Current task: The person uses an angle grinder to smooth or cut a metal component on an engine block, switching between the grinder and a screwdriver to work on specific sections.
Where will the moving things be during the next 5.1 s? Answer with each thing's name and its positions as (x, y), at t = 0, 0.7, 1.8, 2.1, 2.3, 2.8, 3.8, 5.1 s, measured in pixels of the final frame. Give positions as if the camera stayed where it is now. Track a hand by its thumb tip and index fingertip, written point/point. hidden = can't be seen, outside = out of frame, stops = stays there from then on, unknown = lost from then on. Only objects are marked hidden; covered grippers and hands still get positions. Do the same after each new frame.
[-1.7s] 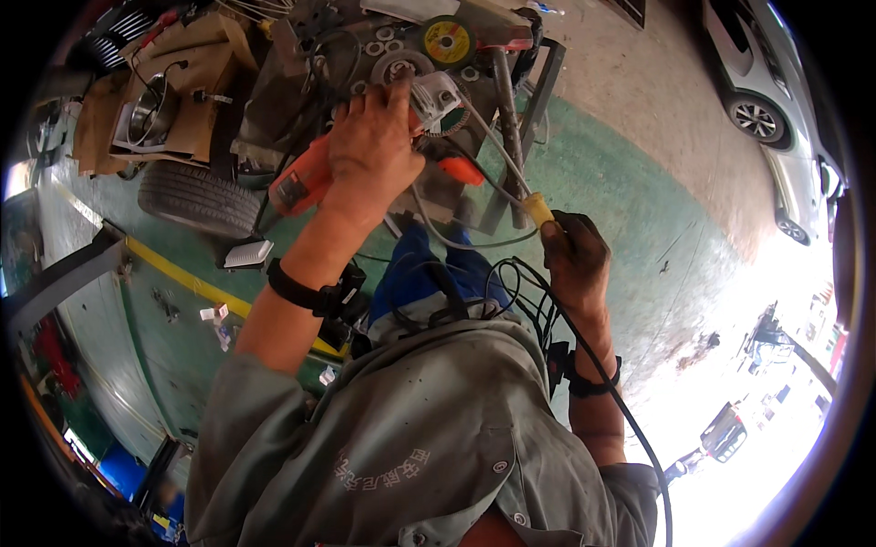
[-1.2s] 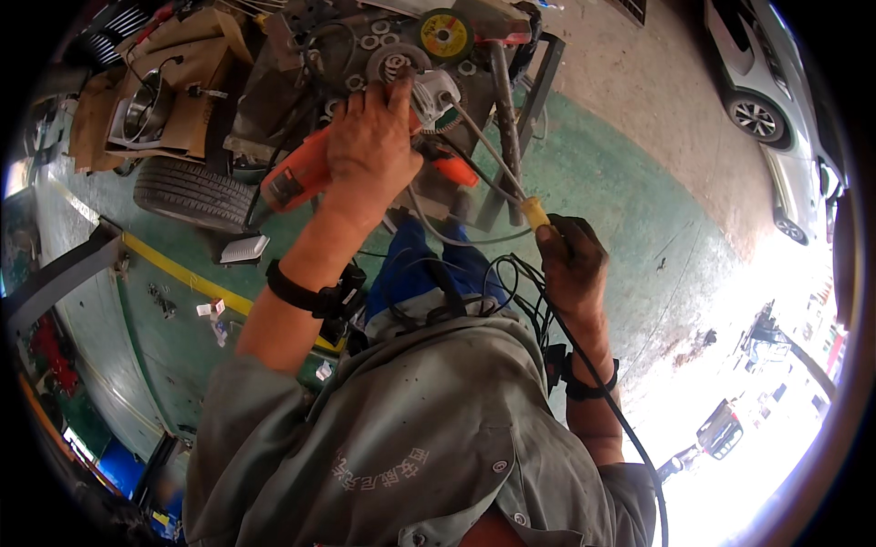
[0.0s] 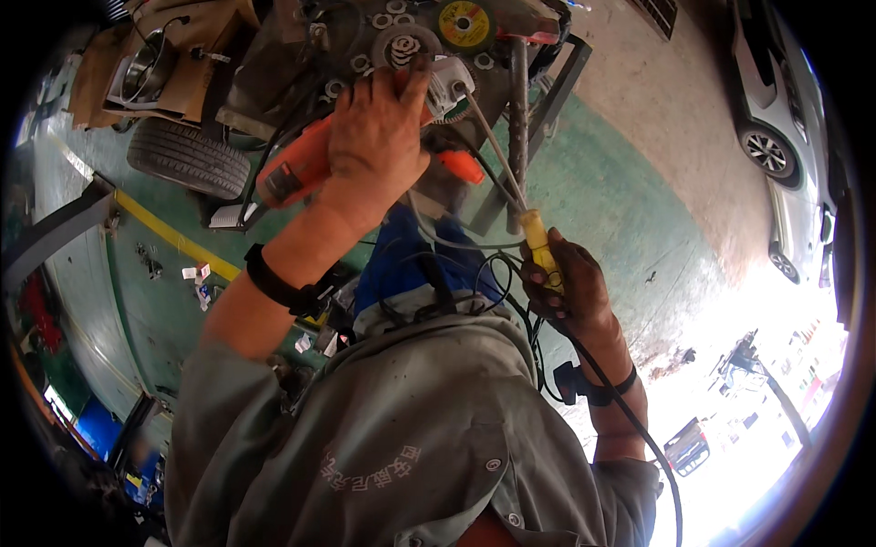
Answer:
yellow-handled screwdriver: (527, 212) (563, 192) (562, 166) (582, 128) (584, 118) (575, 116) (566, 183) (539, 192)
right hand: (556, 227)/(526, 255) (586, 215)/(583, 225) (605, 191)/(608, 201) (627, 144)/(642, 185) (628, 133)/(650, 180) (618, 127)/(642, 173) (600, 205)/(594, 238) (569, 210)/(564, 248)

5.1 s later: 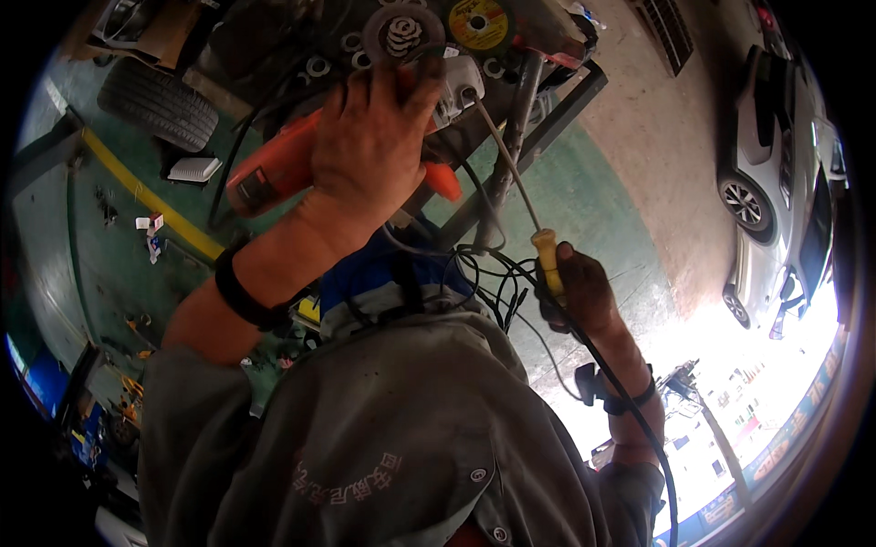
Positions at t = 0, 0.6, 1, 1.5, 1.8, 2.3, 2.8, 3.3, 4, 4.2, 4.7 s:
orange angle grinder: (349, 139) (349, 134) (366, 129) (373, 130) (376, 135) (372, 137) (375, 130) (358, 79) (264, 110) (257, 125) (235, 125)
yellow-handled screwdriver: (541, 232) (570, 216) (560, 93) outside outside (262, 17) outside stops
orange-handled screwdriver: (427, 170) (427, 170) (427, 170) (427, 170) (427, 170) (427, 170) (427, 170) (427, 170) (451, 169) (443, 167) (498, 196)
left hand: (415, 127)/(439, 64) (425, 119)/(440, 71) (430, 123)/(433, 53) (422, 147)/(414, 66) (431, 145)/(425, 72) (427, 135)/(429, 70) (434, 132)/(425, 69) (402, 87)/(396, 49) (294, 87)/(288, 36) (276, 97)/(272, 58) (252, 102)/(241, 64)
right hand: (558, 245)/(542, 278) (586, 229)/(588, 236) (579, 123)/(590, 103) (523, 36)/(532, 9) (495, 30)/(502, 8) (482, 19)/outside (499, 104)/(515, 90) (513, 145)/(524, 133) (456, 162)/(461, 140) (458, 164)/(459, 144) (502, 201)/(512, 184)

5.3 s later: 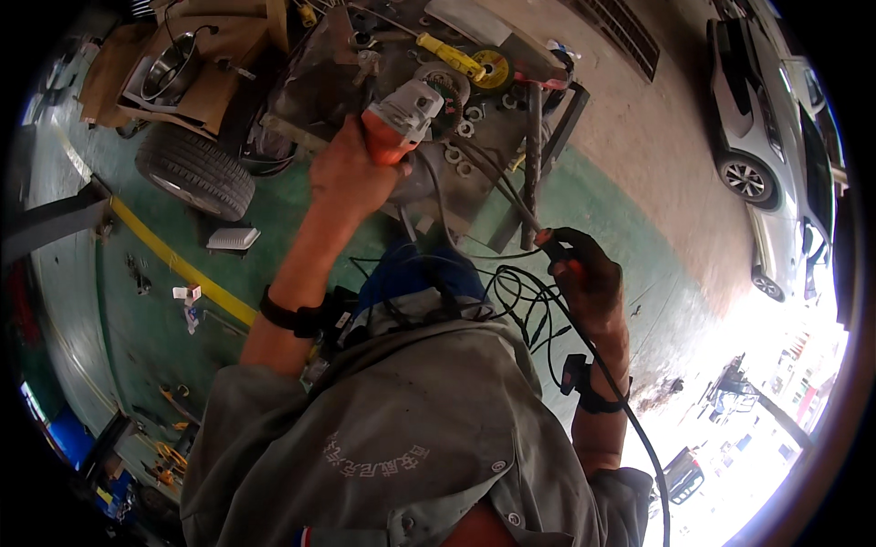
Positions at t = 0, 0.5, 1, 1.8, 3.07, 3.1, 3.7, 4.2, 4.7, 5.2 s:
orange angle grinder: (372, 148) (373, 158) (379, 161) (379, 161) (378, 161) (377, 160) (381, 146) (265, 228) (328, 444) (368, 443)
orange-handled screwdriver: (542, 237) (528, 207) (534, 225) (550, 209) (553, 212) (554, 212) (565, 181) (558, 162) (527, 147) (499, 105)
left hand: (404, 166)/(361, 124) (403, 167)/(359, 119) (405, 166)/(370, 129) (408, 166)/(363, 121) (402, 166)/(373, 128) (402, 165)/(374, 127) (402, 155)/(370, 129) (209, 220)/(224, 165) (293, 464)/(285, 432) (352, 461)/(343, 445)
right hand: (561, 261)/(555, 233) (536, 235)/(537, 215) (544, 244)/(544, 223) (564, 230)/(559, 208) (565, 232)/(560, 215) (563, 231)/(559, 215) (571, 210)/(566, 190) (572, 189)/(574, 165) (535, 158)/(523, 133) (497, 122)/(496, 89)

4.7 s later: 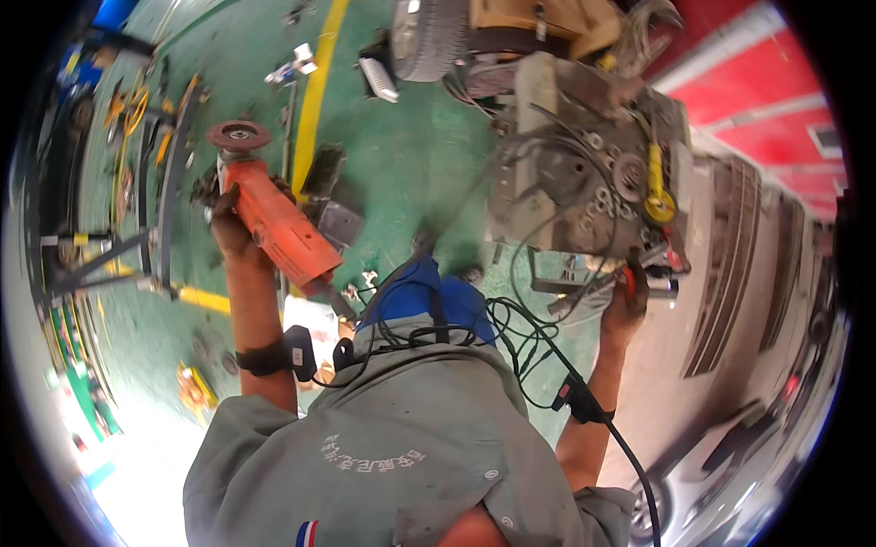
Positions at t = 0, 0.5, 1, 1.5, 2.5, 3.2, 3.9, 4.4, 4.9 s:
orange angle grinder: (270, 216) (270, 270) (267, 275) (231, 305) (233, 498) (221, 457) (254, 378) (286, 368) (240, 372)
orange-handled screwdriver: (620, 271) (613, 245) (605, 232) stops
flat metal wrench: hidden hidden hidden hidden hidden hidden hidden (256, 235) (210, 261)
left hand: (231, 185)/(265, 166) (243, 261)/(254, 246) (240, 264)/(251, 249) (204, 302)/(209, 263) (218, 515)/(210, 497) (212, 466)/(211, 454) (246, 380)/(260, 377) (280, 369)/(293, 369) (234, 377)/(243, 368)
right hand: (622, 276)/(633, 257) (623, 239)/(643, 227) (624, 226)/(648, 214) (618, 231)/(623, 215) (419, 180)/(412, 172) (212, 240)/(214, 236) (255, 258)/(260, 252) (256, 242)/(261, 235) (211, 265)/(213, 263)

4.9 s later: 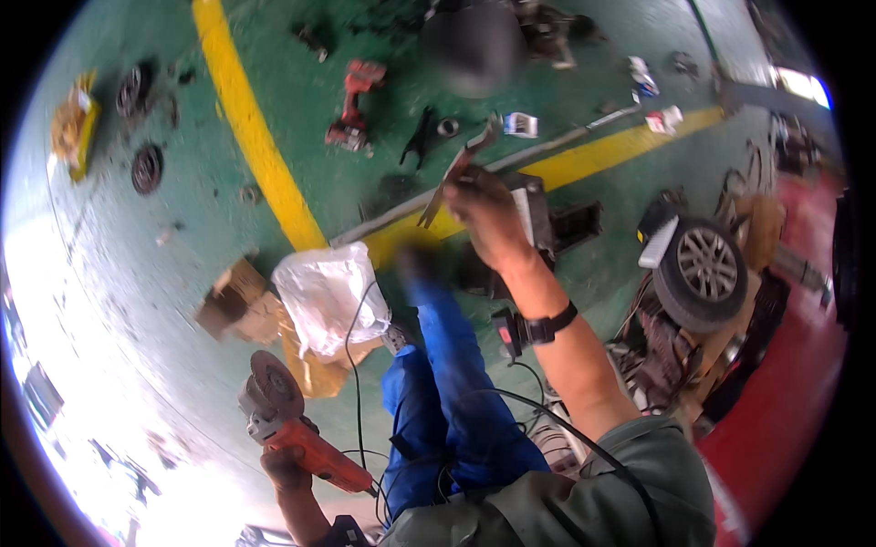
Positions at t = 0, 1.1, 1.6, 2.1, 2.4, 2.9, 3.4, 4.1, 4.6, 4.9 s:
orange angle grinder: (300, 440) (631, 514) (635, 509) (627, 503) stops
flat metal wrench: (456, 170) outside outside (603, 531) (604, 530) (607, 530) (603, 528) stops
left hand: (291, 455)/(288, 413) (631, 517)/(646, 498) (627, 514)/(639, 506) (621, 507)/(633, 500) stops
right hand: (452, 188)/(447, 178) outside outside/(577, 546) (600, 533)/(599, 534) (601, 532)/(601, 533) (605, 531)/(605, 531) (599, 530)/(603, 529) (598, 531)/(603, 528) (595, 534)/(603, 529) (602, 530)/(596, 532)

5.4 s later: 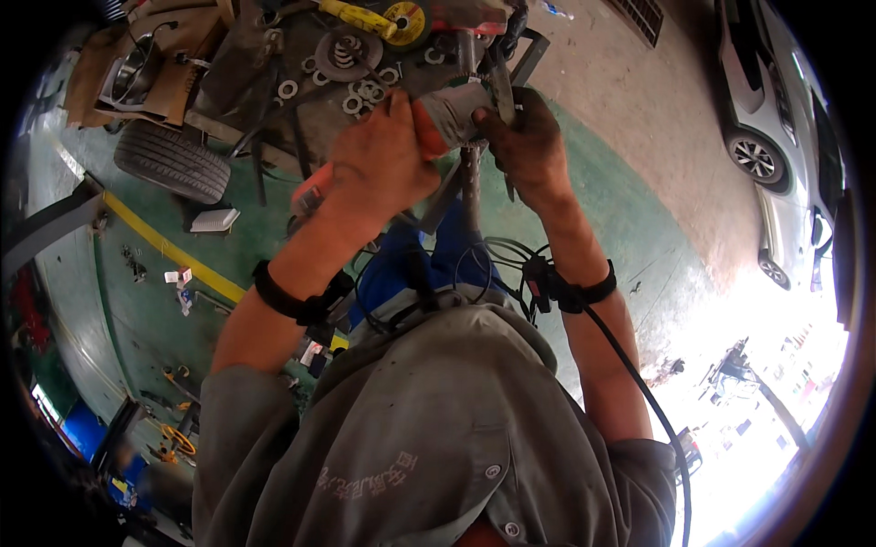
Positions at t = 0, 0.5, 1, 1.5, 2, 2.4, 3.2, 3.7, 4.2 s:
orange angle grinder: (397, 144) (400, 144) (400, 146) (401, 143) (400, 145) (402, 146) (412, 146) stops
flat metal wrench: (504, 109) (507, 113) (507, 111) (513, 117) (510, 155) (522, 144) (507, 147) (518, 143) (509, 117)
left hand: (420, 157)/(401, 94) (422, 158)/(397, 90) (424, 160)/(399, 87) (423, 163)/(400, 90) (425, 158)/(398, 84) (423, 155)/(402, 85) (461, 119)/(445, 86) (455, 114)/(433, 94) (461, 115)/(440, 97)
right hand: (479, 116)/(497, 105) (487, 120)/(487, 118) (492, 114)/(490, 122) (498, 117)/(497, 125) (509, 168)/(512, 170) (523, 159)/(527, 151) (507, 160)/(513, 159) (517, 157)/(522, 160) (487, 120)/(504, 102)

